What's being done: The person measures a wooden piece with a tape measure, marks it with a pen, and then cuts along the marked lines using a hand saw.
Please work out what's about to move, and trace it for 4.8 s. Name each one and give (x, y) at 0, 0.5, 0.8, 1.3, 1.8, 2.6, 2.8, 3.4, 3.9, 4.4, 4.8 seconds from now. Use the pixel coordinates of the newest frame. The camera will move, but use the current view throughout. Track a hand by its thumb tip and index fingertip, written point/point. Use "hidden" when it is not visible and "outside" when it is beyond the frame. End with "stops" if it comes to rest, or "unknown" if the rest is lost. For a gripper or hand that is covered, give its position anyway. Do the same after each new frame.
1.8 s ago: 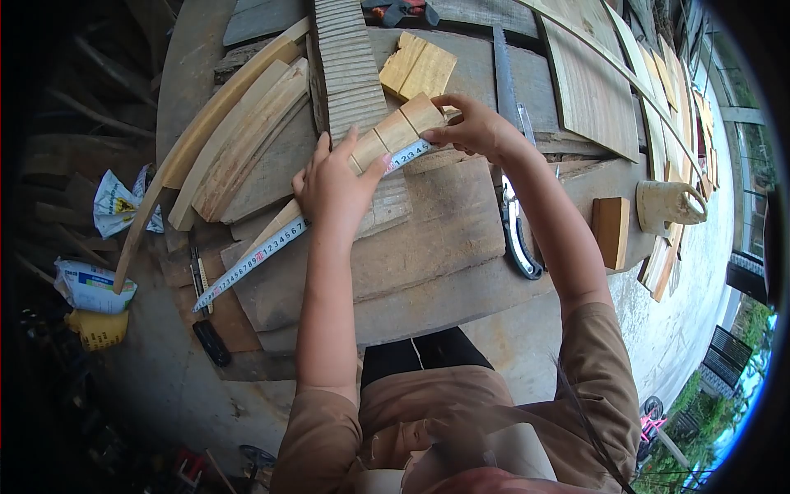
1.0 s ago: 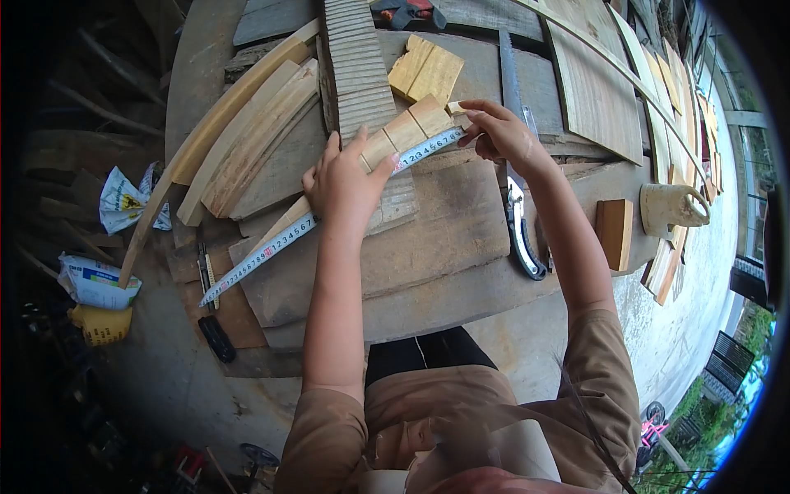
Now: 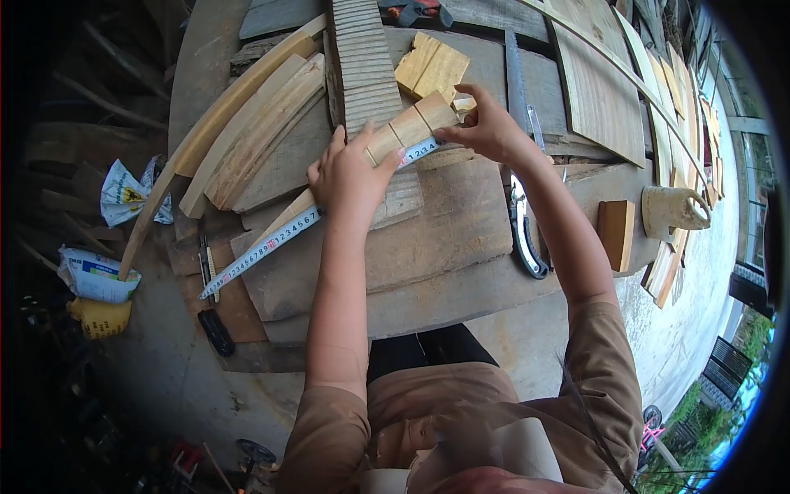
tapered wooden piece with grooves: (368, 156) (368, 156) (369, 157) (369, 154) (370, 155) (351, 165) stops
metal measuring tape strip: (315, 215) (315, 215) (315, 216) (314, 216) (314, 214) (295, 220) stops
right hand: (438, 138)/(463, 90) (439, 137)/(462, 92) (439, 137)/(462, 94) (438, 135)/(453, 95) (436, 138)/(456, 103) (418, 151)/(433, 115) (416, 151)/(446, 108) (411, 147)/(456, 104) (404, 152)/(453, 107) (407, 152)/(459, 110) (411, 153)/(440, 122)

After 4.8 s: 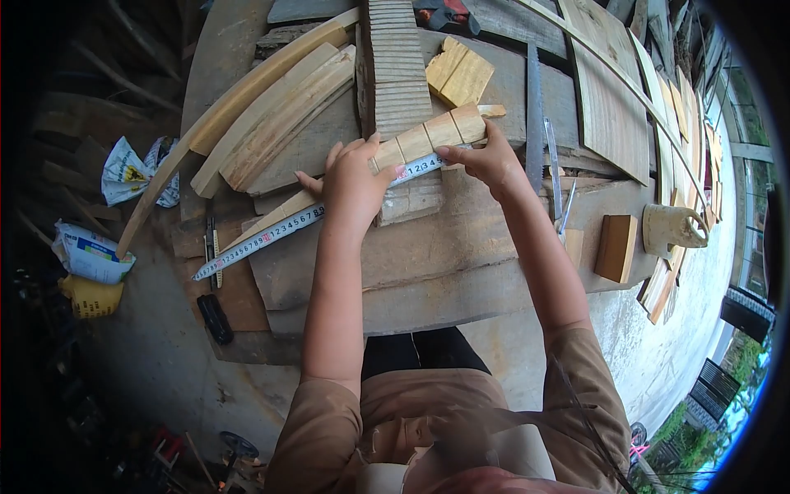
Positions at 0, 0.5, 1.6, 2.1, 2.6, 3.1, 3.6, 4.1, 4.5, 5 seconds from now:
tapered wooden piece with grooves: (377, 162) (377, 163) (379, 158) (379, 157) (380, 156) (378, 159) (373, 160) (372, 158) (373, 159) (358, 171)
left hand: (400, 169)/(376, 142) (402, 170)/(375, 138) (403, 167)/(375, 139) (401, 168)/(373, 138) (403, 167)/(376, 140) (403, 168)/(378, 142) (400, 165)/(380, 143) (400, 169)/(378, 141) (402, 168)/(382, 144) (300, 187)/(284, 161)
right hand: (439, 151)/(465, 125) (439, 147)/(465, 124) (440, 152)/(463, 127) (439, 151)/(464, 129) (439, 149)/(479, 114) (439, 155)/(481, 119) (438, 152)/(475, 115) (439, 153)/(471, 119) stops

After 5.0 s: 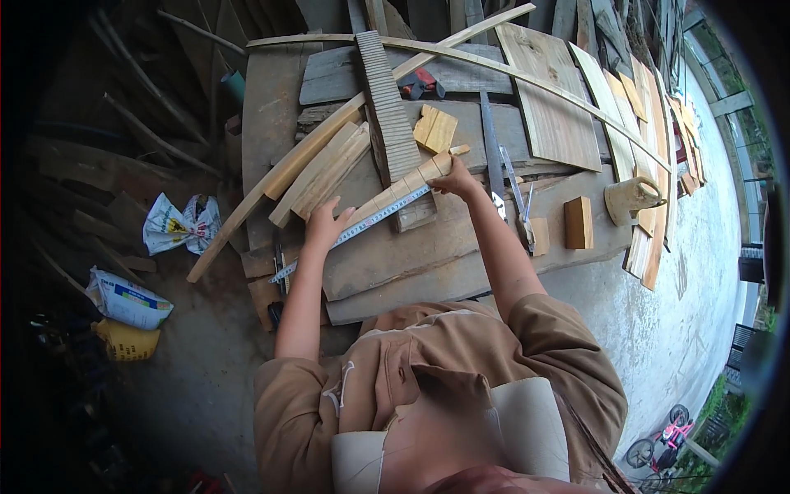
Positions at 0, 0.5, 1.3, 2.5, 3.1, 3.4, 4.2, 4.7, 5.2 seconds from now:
left hand: (353, 210)/(338, 198) (367, 213)/(348, 204) (401, 194)/(388, 193) stops
right hand: (428, 183)/(442, 159) (428, 181)/(444, 159) (427, 182)/(447, 159) (423, 192)/(450, 184) (422, 188)/(436, 186) stops

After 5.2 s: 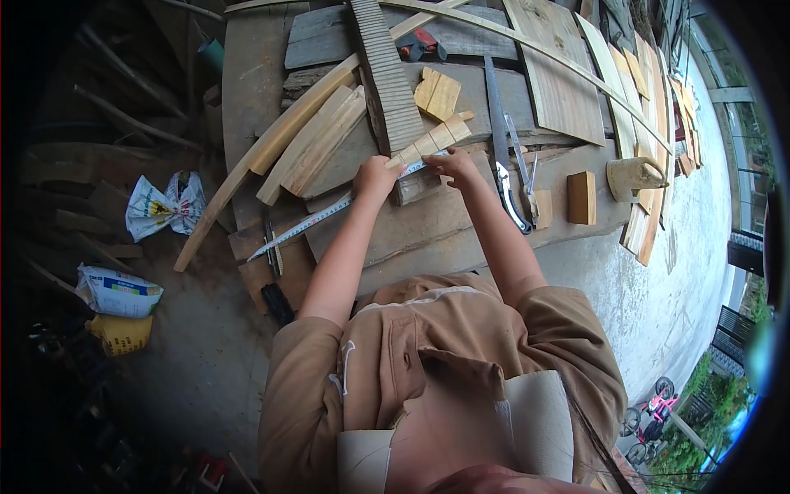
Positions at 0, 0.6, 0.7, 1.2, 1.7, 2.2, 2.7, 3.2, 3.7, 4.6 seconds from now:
tapered wooden piece with grooves: (391, 164) (392, 164) (392, 164) (387, 169) (410, 162) (410, 162) (414, 161) (403, 162) (402, 158) (386, 172)
metal measuring tape strip: (347, 199) (346, 200) (346, 202) (350, 200) (482, 77) (542, 117) (550, 127) stops
small metal hacksaw: (522, 169) (522, 169) (522, 169) (522, 169) (522, 169) (522, 169) (522, 169) (529, 169) (469, 119) (426, 125)
left hand: (402, 166)/(391, 169) (403, 166)/(391, 169) (402, 160)/(391, 166) (367, 166)/(357, 178) (308, 162)/(316, 156) (427, 219)/(412, 188) (455, 208)/(439, 180) (429, 191)/(416, 167) (438, 157)/(427, 127) (395, 187)/(375, 170)
right hand: (422, 158)/(438, 155) (421, 159)/(437, 153) (420, 161)/(432, 157) (426, 161)/(435, 159) (556, 153)/(550, 160) (561, 178)/(557, 181) (545, 194)/(553, 194) (527, 207)/(533, 210) (480, 175)/(483, 171) (450, 172)/(456, 175)

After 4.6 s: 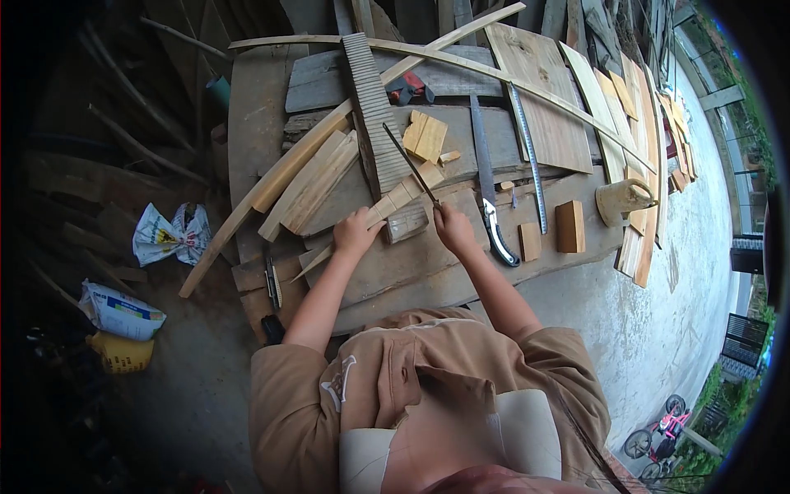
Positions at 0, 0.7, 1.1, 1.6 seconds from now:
tapered wooden piece with grooves: (378, 212) (409, 190) stops
left hand: (384, 226)/(366, 210) (419, 191)/(404, 174) (414, 196)/(401, 176) (412, 196)/(400, 176)
right hand: (435, 211)/(442, 213) (439, 204)/(445, 206) (425, 197)/(432, 200) (424, 200)/(430, 202)

